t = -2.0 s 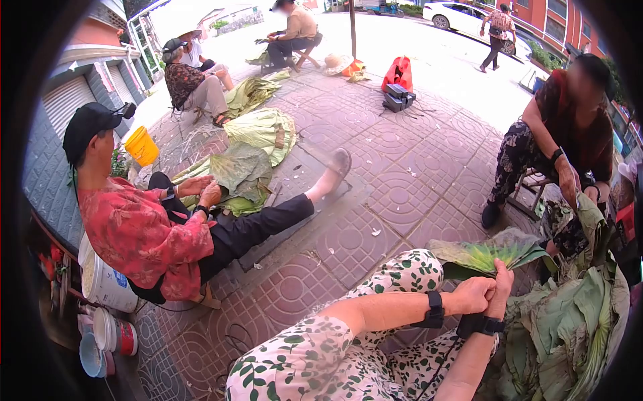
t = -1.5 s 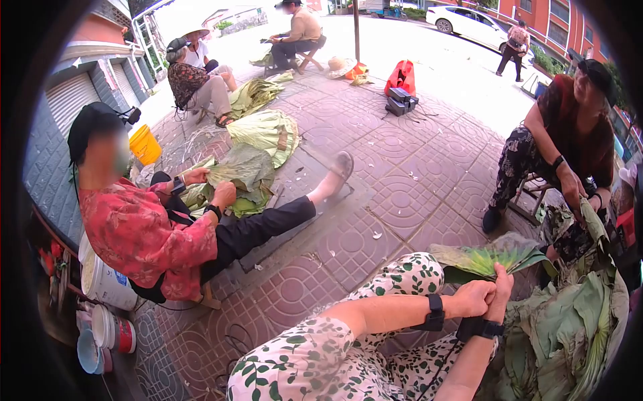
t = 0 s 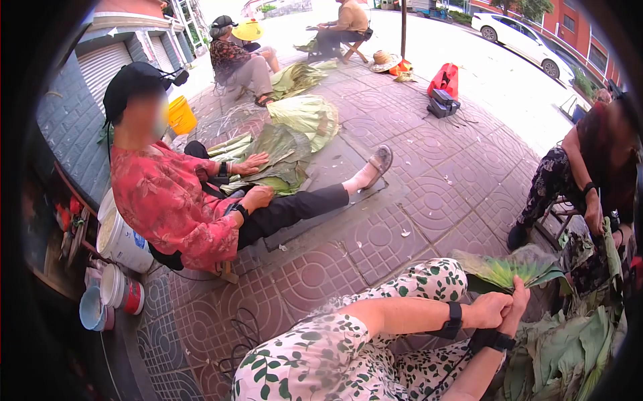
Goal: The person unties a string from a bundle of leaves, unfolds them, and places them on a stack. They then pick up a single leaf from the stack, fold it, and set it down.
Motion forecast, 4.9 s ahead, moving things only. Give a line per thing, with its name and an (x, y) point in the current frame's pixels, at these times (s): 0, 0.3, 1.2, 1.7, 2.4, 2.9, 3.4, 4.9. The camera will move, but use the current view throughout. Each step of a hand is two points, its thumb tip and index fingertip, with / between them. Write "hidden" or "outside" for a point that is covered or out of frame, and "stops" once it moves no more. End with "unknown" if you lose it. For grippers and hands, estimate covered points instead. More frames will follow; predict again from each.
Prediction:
folded green-brown lotus leaves: (507, 269) (507, 269) (505, 266) (504, 265) (504, 267) (478, 252) (477, 253) (487, 262)
left hand: (500, 316)/(499, 313) (499, 316)/(499, 312) (499, 315)/(499, 311) (499, 314)/(498, 311) (499, 314)/(499, 310) (414, 208)/(403, 173) (231, 156)/(211, 141) (226, 178)/(215, 169)
right hand: (519, 276)/(514, 278) (518, 275)/(514, 278) (516, 273)/(513, 278) (518, 273)/(513, 276) (518, 274)/(514, 276) (505, 258)/(503, 253) (502, 256)/(501, 251) (507, 263)/(507, 260)

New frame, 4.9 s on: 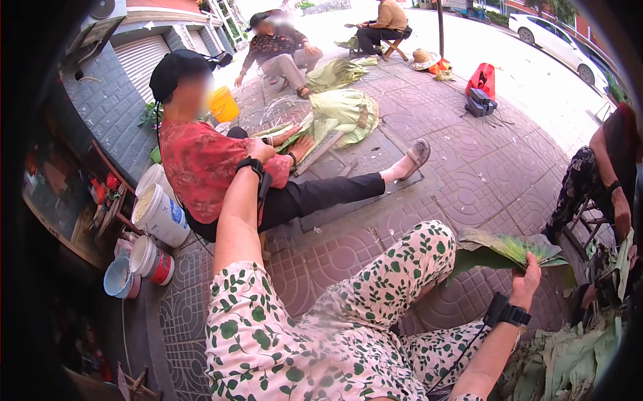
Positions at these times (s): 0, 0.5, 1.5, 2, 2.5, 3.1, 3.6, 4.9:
folded green-brown lotus leaves: (510, 251) (508, 249) (511, 251) (529, 263) (554, 313) (548, 326) (557, 295) (512, 270)
left hand: (270, 152)/(259, 145) (262, 146)/(249, 139) (267, 150)/(264, 148) (471, 212)/(478, 205) (524, 274)/(527, 272) (533, 294)/(538, 293) (536, 285)/(541, 282) (260, 127)/(256, 129)
right hand: (530, 252)/(530, 250) (530, 251)/(530, 249) (525, 250)/(526, 253) (532, 263)/(531, 262) (553, 312)/(552, 311) (552, 325)/(551, 324) (555, 291)/(555, 290) (542, 275)/(539, 270)

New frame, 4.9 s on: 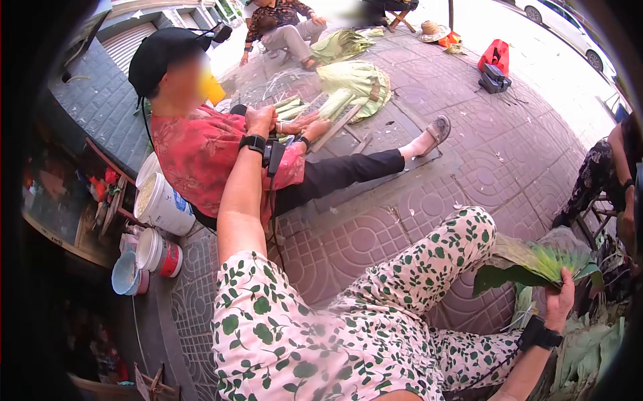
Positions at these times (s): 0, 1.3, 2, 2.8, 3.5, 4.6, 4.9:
folded green-brown lotus leaves: (537, 261) (551, 256) (551, 254) (562, 260) (588, 290) stops
left hand: (276, 107)/(271, 110) (553, 229)/(553, 227) (547, 220)/(546, 217) (549, 226)/(549, 221) (574, 284)/(570, 284) (574, 288)/(566, 289) (575, 289)/(567, 290)
right hand: (564, 269)/(561, 264) (566, 265)/(564, 259) (567, 266)/(565, 259) (569, 267)/(568, 262) (576, 290)/(574, 288) stops

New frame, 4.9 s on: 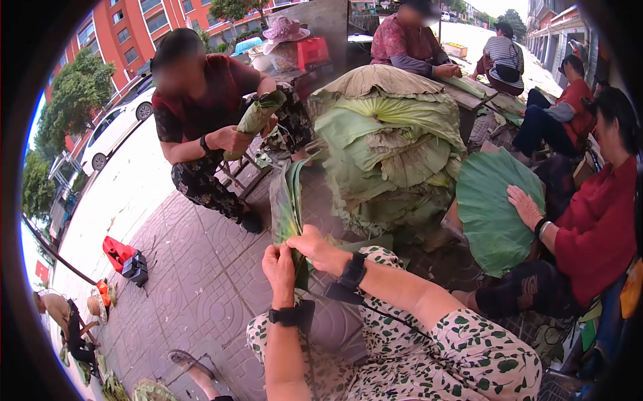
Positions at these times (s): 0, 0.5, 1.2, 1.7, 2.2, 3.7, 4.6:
folded green-brown lotus leaves: (287, 215) (284, 216) (281, 220) (274, 204) (278, 203) (255, 257) (250, 280)
left hand: (284, 243)/(287, 253) (281, 245)/(284, 255) (281, 245)/(281, 255) (284, 241)/(286, 252) (285, 240)/(287, 252) (272, 282)/(272, 279) (191, 375)/(207, 358)
right hand: (289, 242)/(286, 240) (286, 243)/(284, 241) (283, 242)/(282, 241) (281, 236)/(281, 235) (283, 237)/(284, 237) (290, 245)/(281, 247) (261, 246)/(257, 250)

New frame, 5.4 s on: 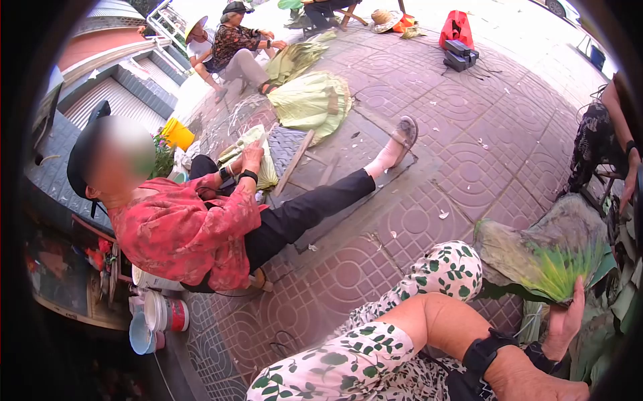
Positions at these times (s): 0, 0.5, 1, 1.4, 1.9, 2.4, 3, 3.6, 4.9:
folded green-brown lotus leaves: (546, 255) (545, 254) (545, 254) (545, 253) (545, 254) (559, 264) (598, 301) (593, 295) (585, 282)
right hand: (581, 281)/(574, 268) (582, 280)/(575, 268) (582, 280)/(575, 268) (581, 279)/(575, 268) (581, 279)/(575, 267) (581, 281)/(579, 268) (588, 311)/(586, 305) (581, 312)/(581, 306) (579, 305)/(579, 302)

